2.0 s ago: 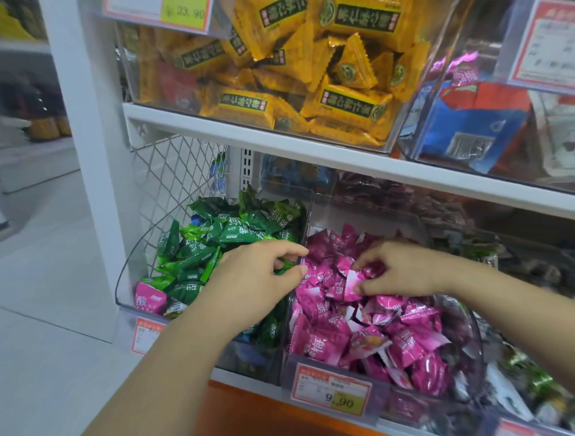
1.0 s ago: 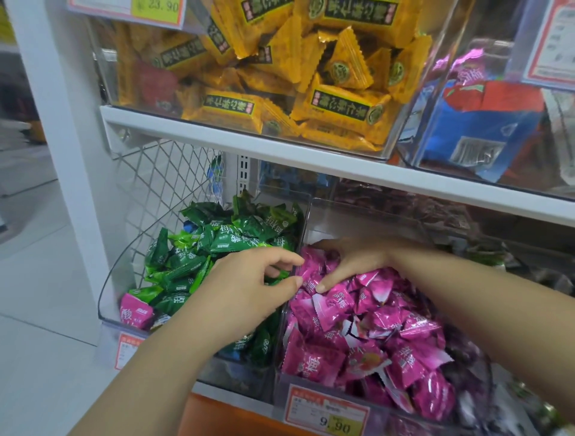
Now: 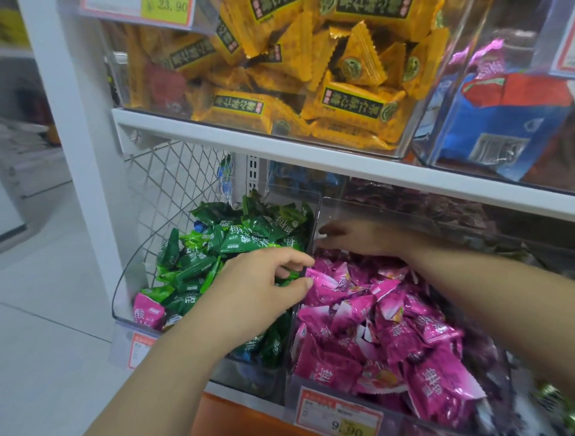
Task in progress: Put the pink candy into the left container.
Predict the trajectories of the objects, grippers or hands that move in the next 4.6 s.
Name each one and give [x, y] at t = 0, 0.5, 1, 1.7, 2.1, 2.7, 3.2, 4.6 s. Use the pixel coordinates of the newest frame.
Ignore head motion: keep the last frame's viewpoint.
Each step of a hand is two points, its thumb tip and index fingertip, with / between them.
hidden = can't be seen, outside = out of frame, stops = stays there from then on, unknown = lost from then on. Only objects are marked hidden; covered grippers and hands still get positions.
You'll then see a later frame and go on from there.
white wrapped candy: hidden hidden hidden hidden hidden [336, 258] [349, 233] [280, 227]
left hand: [316, 276]/[322, 258] [315, 278]/[322, 260] [315, 278]/[322, 261] [315, 278]/[324, 261] [315, 278]/[321, 261] [315, 278]/[322, 261] [318, 278]/[323, 261] [287, 233]/[272, 206]
right hand: [313, 243]/[316, 234] [316, 280]/[309, 268] [323, 230]/[321, 241] [345, 299]/[328, 286] [337, 232]/[329, 234] [335, 269]/[330, 244] [344, 231]/[341, 229] [338, 235]/[329, 235]

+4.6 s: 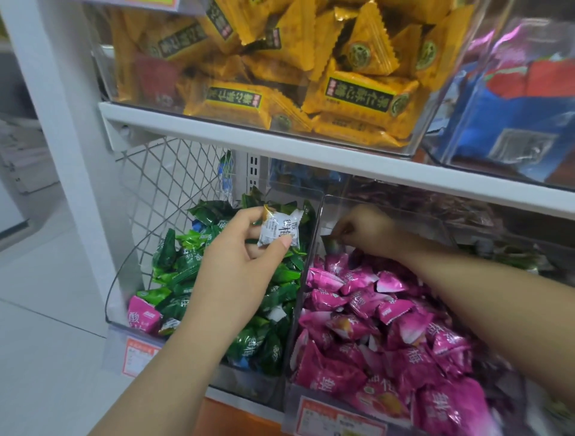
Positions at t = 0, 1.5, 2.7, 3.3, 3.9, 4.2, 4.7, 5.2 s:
blue and green wrapped candy: [332, 245] outside hidden hidden hidden hidden hidden hidden
bunch of pink wrapped candies: [382, 342] [382, 342] [382, 342] [375, 339] [360, 333] [364, 331] [365, 343] [365, 332]
left hand: [287, 235]/[272, 206] outside [458, 274]/[460, 262] [448, 286]/[441, 263] [365, 253]/[367, 248] [373, 236]/[377, 234] [418, 293]/[419, 289] [374, 274]/[371, 264]
right hand: [340, 234]/[332, 234] outside [561, 306]/[523, 278] [488, 286]/[466, 278] [491, 294]/[469, 280] [477, 286]/[464, 282] [475, 286]/[464, 282] [484, 289]/[469, 282]

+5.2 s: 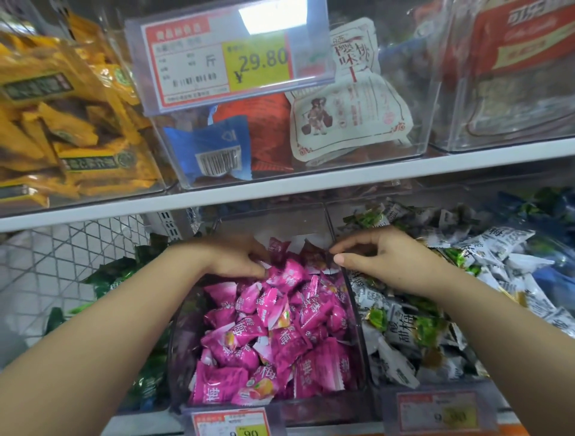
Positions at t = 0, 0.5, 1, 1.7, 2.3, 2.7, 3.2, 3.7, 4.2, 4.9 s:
white wrapped candy: hidden hidden hidden hidden hidden hidden hidden hidden [306, 239] [367, 223]
bunch of pink wrapped candies: [274, 328] [276, 329] [284, 334] [273, 332] [275, 330] [276, 330] stops
left hand: [270, 273]/[273, 264] [305, 231]/[310, 218] [318, 273]/[318, 255] [294, 277]/[308, 265] [275, 277]/[288, 265] [286, 259]/[289, 253] [289, 262]/[274, 258] [285, 267]/[294, 267] [295, 230]/[307, 228] [307, 252]/[302, 229]
right hand: [335, 256]/[328, 253] [330, 256]/[325, 254] [329, 258]/[325, 254] [332, 260]/[326, 254] [332, 258]/[325, 252] [321, 252]/[323, 250] [324, 251]/[323, 250] [323, 252]/[323, 249] [326, 248]/[323, 237] [374, 226]/[366, 206]

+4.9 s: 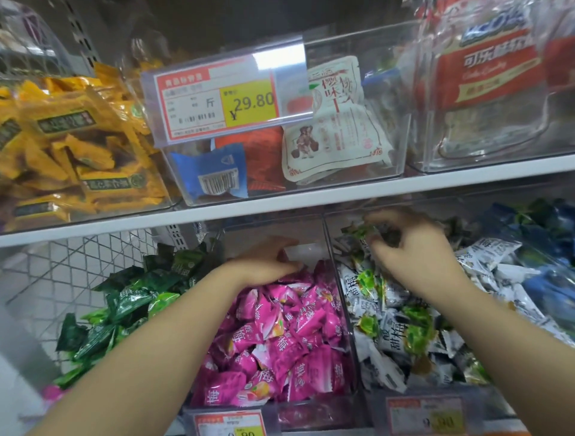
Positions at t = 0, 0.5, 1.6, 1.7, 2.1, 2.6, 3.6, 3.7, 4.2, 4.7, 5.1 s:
bunch of pink wrapped candies: [279, 340] [275, 339] [276, 348] [274, 347] [273, 345] [268, 344] [237, 360] [237, 360] [262, 343] [286, 322] [267, 342]
left hand: [306, 262]/[302, 239] [295, 299]/[296, 282] [286, 299]/[293, 284] [286, 300]/[294, 284] [285, 300]/[294, 284] [273, 289]/[281, 268] [129, 329]/[131, 289] [122, 325]/[128, 286] [190, 316]/[202, 290] [196, 314]/[208, 291] [196, 318]/[208, 294]
right hand: [368, 237]/[361, 217] [327, 259]/[317, 249] [295, 267]/[279, 267] [293, 270]/[280, 269] [297, 268]/[287, 274] [292, 263]/[292, 259] [152, 282]/[146, 265] [158, 271]/[145, 256] [258, 338]/[234, 315] [287, 265]/[274, 253] [222, 336]/[214, 312]

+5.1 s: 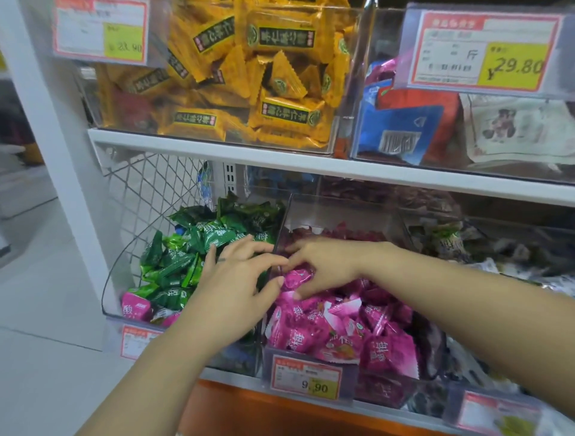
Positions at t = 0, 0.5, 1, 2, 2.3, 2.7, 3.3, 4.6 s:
left hand: [285, 269]/[294, 250] [283, 271]/[294, 251] [283, 271]/[295, 250] [282, 273]/[295, 251] [281, 273]/[296, 249] [282, 272]/[296, 248] [281, 271]/[297, 248] [377, 287]/[376, 273]
right hand: [290, 293]/[278, 270] [343, 260]/[348, 256] [285, 275]/[285, 258] [349, 264]/[337, 255] [288, 287]/[279, 269] [315, 276]/[300, 264] [340, 239]/[329, 230] [416, 282]/[409, 276]

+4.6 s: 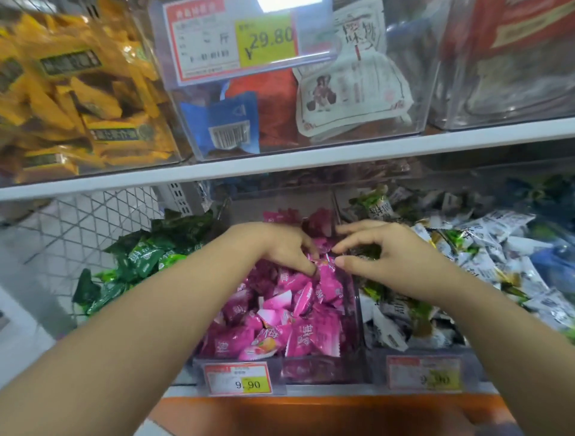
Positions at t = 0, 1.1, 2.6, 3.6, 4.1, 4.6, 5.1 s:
left hand: [316, 270]/[320, 255] [332, 252]/[329, 237] [332, 327]/[344, 284] [327, 285]/[337, 238] [317, 333]/[343, 301] [289, 264]/[305, 241] [262, 279]/[273, 246]

